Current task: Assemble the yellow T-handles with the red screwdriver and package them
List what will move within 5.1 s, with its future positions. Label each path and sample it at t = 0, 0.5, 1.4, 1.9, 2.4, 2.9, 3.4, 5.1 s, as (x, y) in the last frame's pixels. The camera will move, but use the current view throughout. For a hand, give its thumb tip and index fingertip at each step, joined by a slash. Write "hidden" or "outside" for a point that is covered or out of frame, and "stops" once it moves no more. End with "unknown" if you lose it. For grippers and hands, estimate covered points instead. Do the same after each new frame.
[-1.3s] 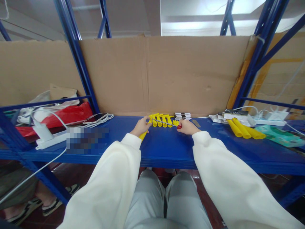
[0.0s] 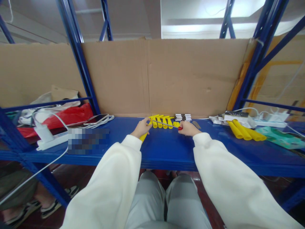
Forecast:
red-handled screwdriver: (176, 127) (176, 128) (176, 134) stops
yellow T-handle scraper: (146, 130) (146, 130) (150, 131) (159, 130) (160, 130) (156, 130) (162, 130) (156, 121)
left hand: (151, 125)/(152, 122) (151, 125)/(152, 122) (156, 124)/(158, 119) (166, 126)/(169, 121) (167, 126)/(169, 121) (163, 123)/(165, 118) (169, 118)/(169, 114) (162, 118)/(168, 114)
right hand: (180, 131)/(180, 130) (180, 131)/(179, 130) (181, 136)/(178, 134) (169, 123)/(170, 125) (170, 122)/(172, 124) (181, 116)/(180, 118) (195, 126)/(194, 128) (194, 128)/(187, 127)

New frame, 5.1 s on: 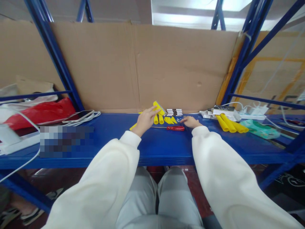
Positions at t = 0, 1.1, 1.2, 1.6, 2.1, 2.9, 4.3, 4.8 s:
yellow T-handle scraper: (147, 116) (148, 121) (148, 121) (149, 122) (149, 124) (152, 125) (158, 120) (169, 113)
thin metal blade: (162, 107) (191, 113) (193, 114) (189, 118) (187, 119) hidden hidden hidden
left hand: (153, 113)/(160, 109) (155, 119)/(164, 116) (156, 120)/(164, 116) (157, 121)/(166, 117) (157, 121)/(167, 118) (161, 122)/(167, 122) (158, 121)/(164, 116) (157, 120)/(158, 114)

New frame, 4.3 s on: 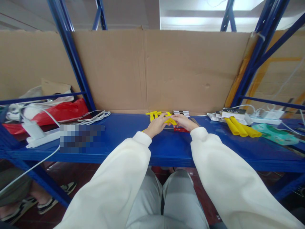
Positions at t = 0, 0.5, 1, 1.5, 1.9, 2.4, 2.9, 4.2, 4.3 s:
yellow T-handle scraper: (165, 122) (175, 115) (175, 112) (149, 114) (146, 117) stops
left hand: (165, 122)/(171, 118) (164, 121)/(165, 116) (164, 120)/(163, 116) (149, 117)/(146, 119) (147, 119)/(144, 120) (147, 123)/(145, 123) (144, 123)/(145, 122) (146, 115)/(149, 109) (145, 115)/(149, 109)
right hand: (167, 117)/(169, 119) (189, 109)/(190, 109) (189, 107)/(190, 109) (184, 107)/(185, 109) (182, 109)/(184, 110) (182, 110)/(184, 111) (181, 111)/(183, 111) (230, 122)/(232, 119) (231, 123)/(233, 121)

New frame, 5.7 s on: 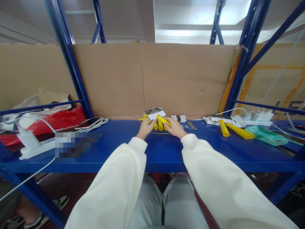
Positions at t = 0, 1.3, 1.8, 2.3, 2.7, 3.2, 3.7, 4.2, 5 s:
red-handled screwdriver: (168, 134) (168, 134) (168, 134) (168, 134) (168, 134) (172, 135) (178, 123) stops
yellow T-handle scraper: (163, 121) (143, 122) (144, 124) (149, 126) (149, 126) (149, 131) stops
black and white packaging card: (155, 113) (157, 121) (175, 115) (177, 115) stops
left hand: (155, 120)/(155, 117) (141, 111)/(148, 114) (144, 118)/(139, 114) (149, 119)/(147, 115) (151, 119)/(151, 117) (153, 123)/(153, 121) (154, 126)/(155, 123) (155, 128)/(156, 125) (155, 128)/(157, 125)
right hand: (164, 122)/(162, 118) (163, 117)/(167, 122) (179, 113)/(182, 112) (181, 113)/(182, 111) (179, 117)/(179, 115) (176, 136)/(176, 135) (183, 125)/(180, 123) stops

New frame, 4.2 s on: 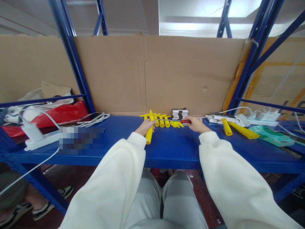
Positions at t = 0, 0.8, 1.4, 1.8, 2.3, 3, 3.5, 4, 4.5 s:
right hand: (185, 123)/(181, 122) (185, 123)/(181, 121) (185, 124)/(182, 121) (186, 123)/(182, 121) (186, 124)/(186, 123) (186, 127)/(186, 125) stops

